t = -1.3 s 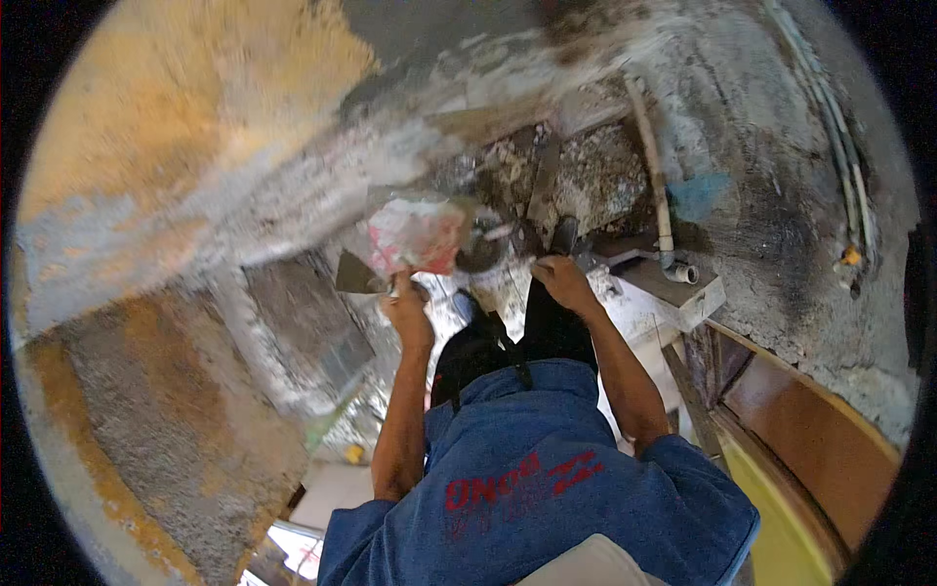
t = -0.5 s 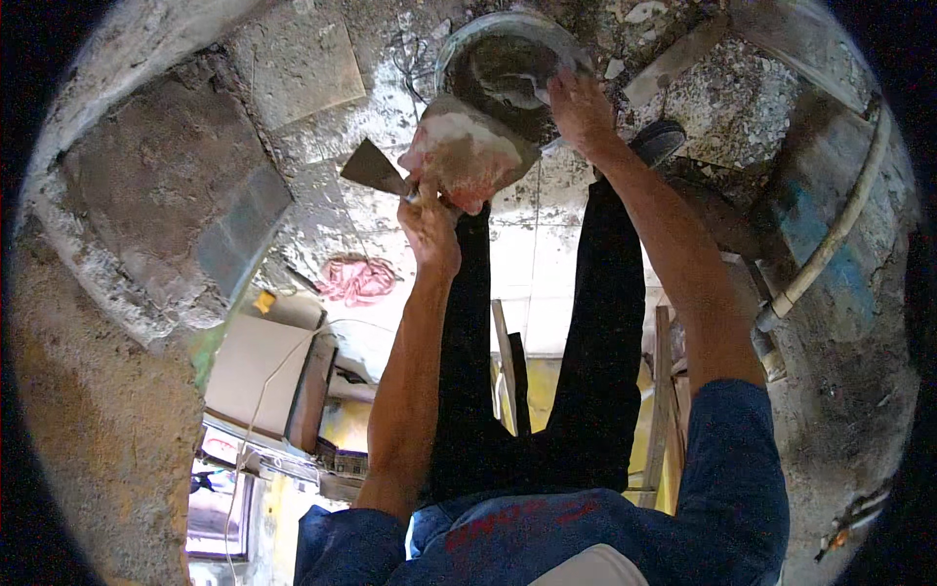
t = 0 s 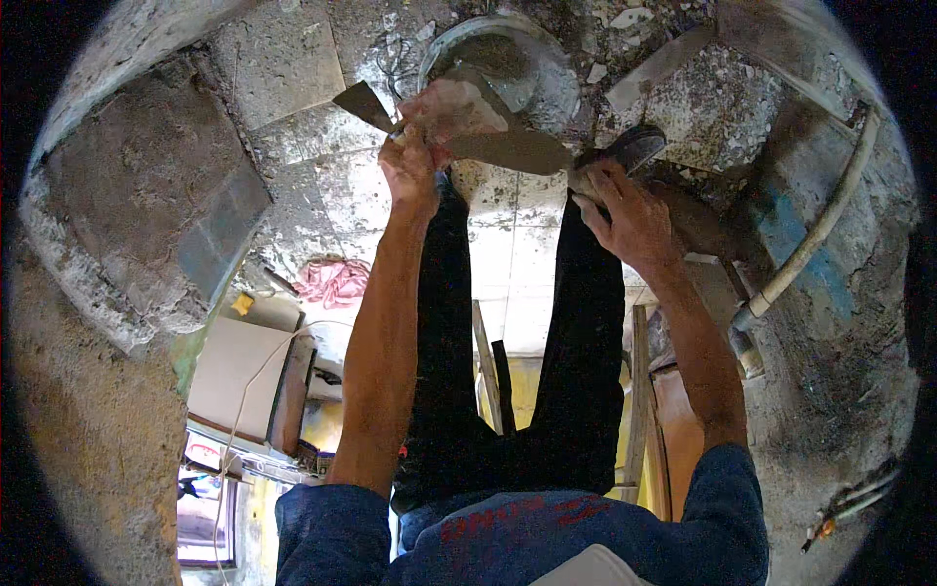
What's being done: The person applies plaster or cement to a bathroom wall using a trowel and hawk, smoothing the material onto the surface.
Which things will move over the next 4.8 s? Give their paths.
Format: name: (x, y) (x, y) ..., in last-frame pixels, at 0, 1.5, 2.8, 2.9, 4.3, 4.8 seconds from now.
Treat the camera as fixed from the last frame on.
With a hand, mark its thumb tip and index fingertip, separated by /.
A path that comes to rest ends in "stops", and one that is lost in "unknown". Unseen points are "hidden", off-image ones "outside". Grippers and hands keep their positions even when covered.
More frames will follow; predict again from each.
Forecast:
red plastic plaster spreader: (457, 111) (471, 141) (477, 102) (480, 104) (427, 157) (430, 156)
metal putty knife: (367, 108) (414, 137) (405, 130) (408, 130) (362, 189) (369, 181)
pointed masonry trowel: (520, 152) (490, 139) (517, 101) (522, 92) (528, 58) (530, 81)
left hand: (416, 121)/(428, 126) (451, 155)/(450, 153) (455, 136)/(432, 125) (454, 136)/(432, 125) (401, 192)/(389, 181) (405, 186)/(404, 178)
right hand: (585, 196)/(595, 163) (536, 211)/(548, 197) (530, 177)/(545, 158) (536, 172)/(549, 154) (536, 122)/(540, 97) (541, 118)/(545, 99)

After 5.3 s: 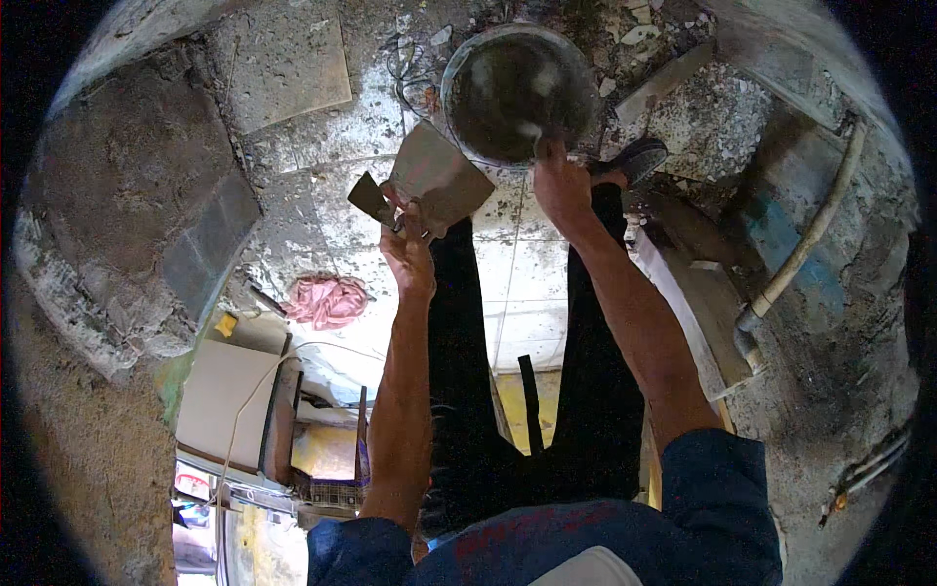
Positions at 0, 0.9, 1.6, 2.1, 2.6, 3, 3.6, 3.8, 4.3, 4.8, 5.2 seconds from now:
red plastic plaster spreader: (438, 177) (439, 163) (476, 143) (498, 143) (491, 116) (664, 154) hidden hidden hidden hidden hidden
metal putty knife: (373, 201) (368, 184) (401, 161) (401, 143) (381, 140) (459, 189) hidden hidden hidden hidden hidden
pointed masonry trowel: (546, 97) (521, 120) (537, 135) (545, 154) (549, 107) (618, 157) (797, 392) (797, 392) (797, 392) hidden hidden
left hand: (408, 210)/(402, 199) (410, 189)/(397, 178) (444, 168)/(441, 163) (458, 162)/(456, 150) (447, 151)/(449, 153) (637, 253)/(581, 152) unknown
right hand: (541, 157)/(546, 140) (554, 140)/(564, 127) (595, 216)/(604, 190) (561, 201)/(570, 177) (560, 171)/(568, 140) (598, 293)/(591, 245) unknown

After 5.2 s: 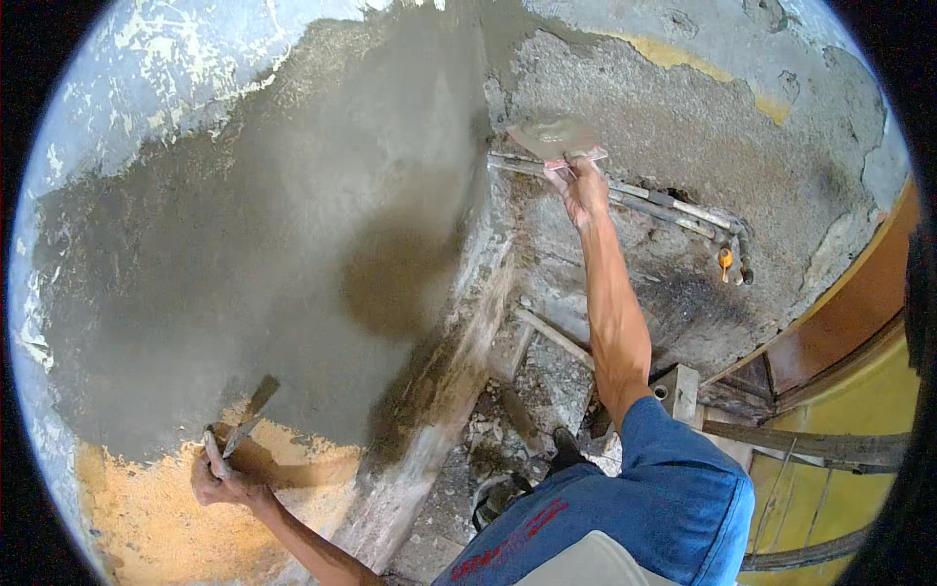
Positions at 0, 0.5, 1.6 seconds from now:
red plastic plaster spreader: (556, 141) (544, 103) outside
metal putty knife: (239, 437) (237, 440) (256, 498)
left hand: (203, 439)/(209, 441) (208, 439)/(220, 456) (237, 487)/(240, 495)
right hand: (572, 159)/(566, 146) (526, 98)/(533, 92) outside

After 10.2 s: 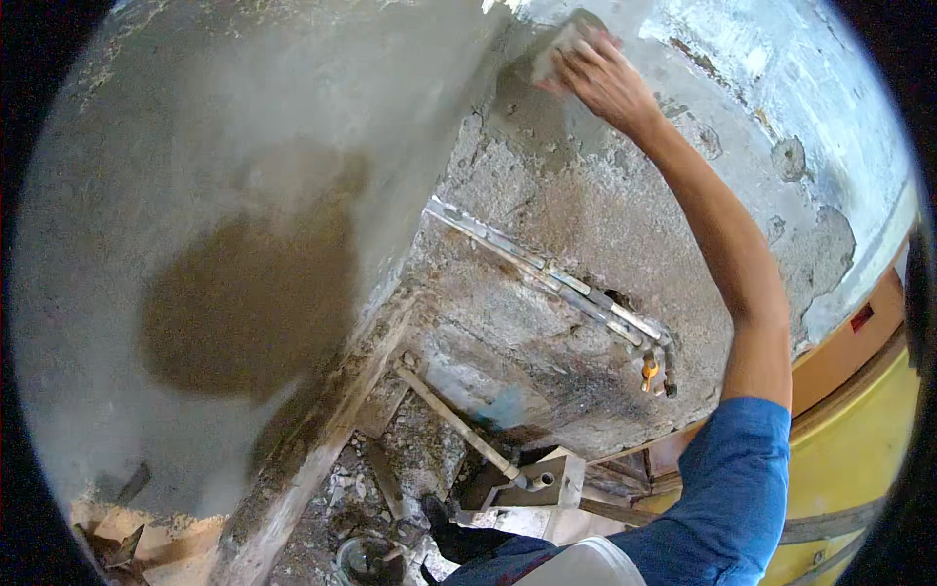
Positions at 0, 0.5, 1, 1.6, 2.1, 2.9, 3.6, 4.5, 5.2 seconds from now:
red plastic plaster spreader: (568, 47) (646, 133) (709, 195) (498, 303) (466, 344) (379, 515) (412, 497) (422, 505) (430, 451)
metal putty knife: hidden hidden (107, 544) (106, 530) outside (315, 550) (345, 529) (483, 508) (480, 426)
right hand: (578, 86)/(561, 58) (644, 171)/(632, 138) (709, 232)/(712, 194) (496, 322)/(498, 300) (484, 362)/(473, 347) (415, 557)/(420, 543) (378, 565)/(380, 547) (519, 523)/(510, 515) (502, 450)/(504, 436)

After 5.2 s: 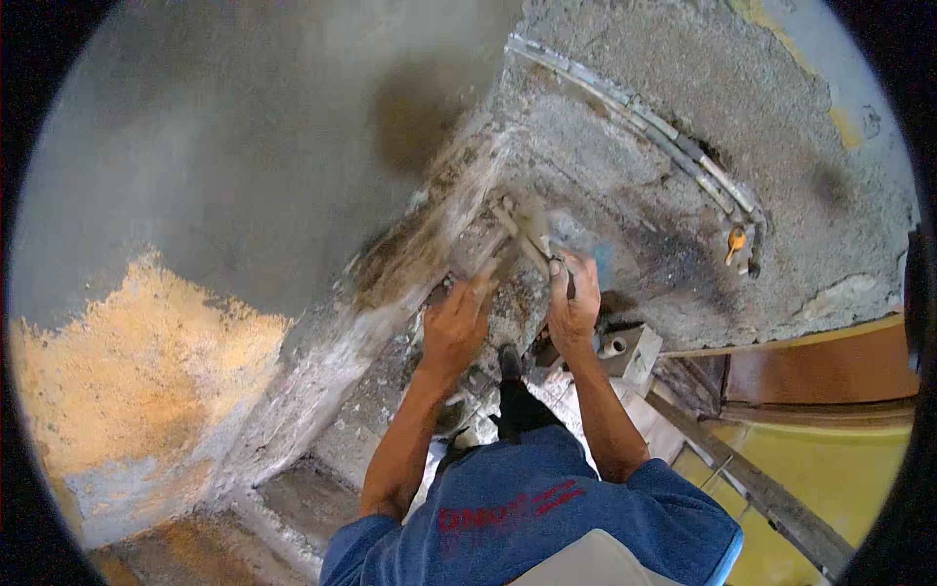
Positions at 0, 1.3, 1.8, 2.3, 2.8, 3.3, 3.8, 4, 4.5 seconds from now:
red plastic plaster spreader: (480, 252) (507, 273) (504, 270) (476, 271) (460, 264) (385, 401) (427, 484) stops
metal putty knife: (536, 234) outside outside (677, 104) (591, 180) (484, 304) (443, 388) (441, 392) (436, 400)
left hand: (481, 305)/(485, 281) (486, 295)/(481, 282) (478, 293)/(476, 287) (442, 293)/(446, 295) (419, 292)/(423, 289) (369, 434)/(370, 430) (414, 508)/(415, 508) stops
right hand: (555, 266)/(558, 251) outside outside (688, 136)/(693, 138) (592, 206)/(597, 198) (502, 312)/(501, 299) (449, 395)/(448, 389) (433, 404)/(436, 397) (435, 400)/(439, 395)

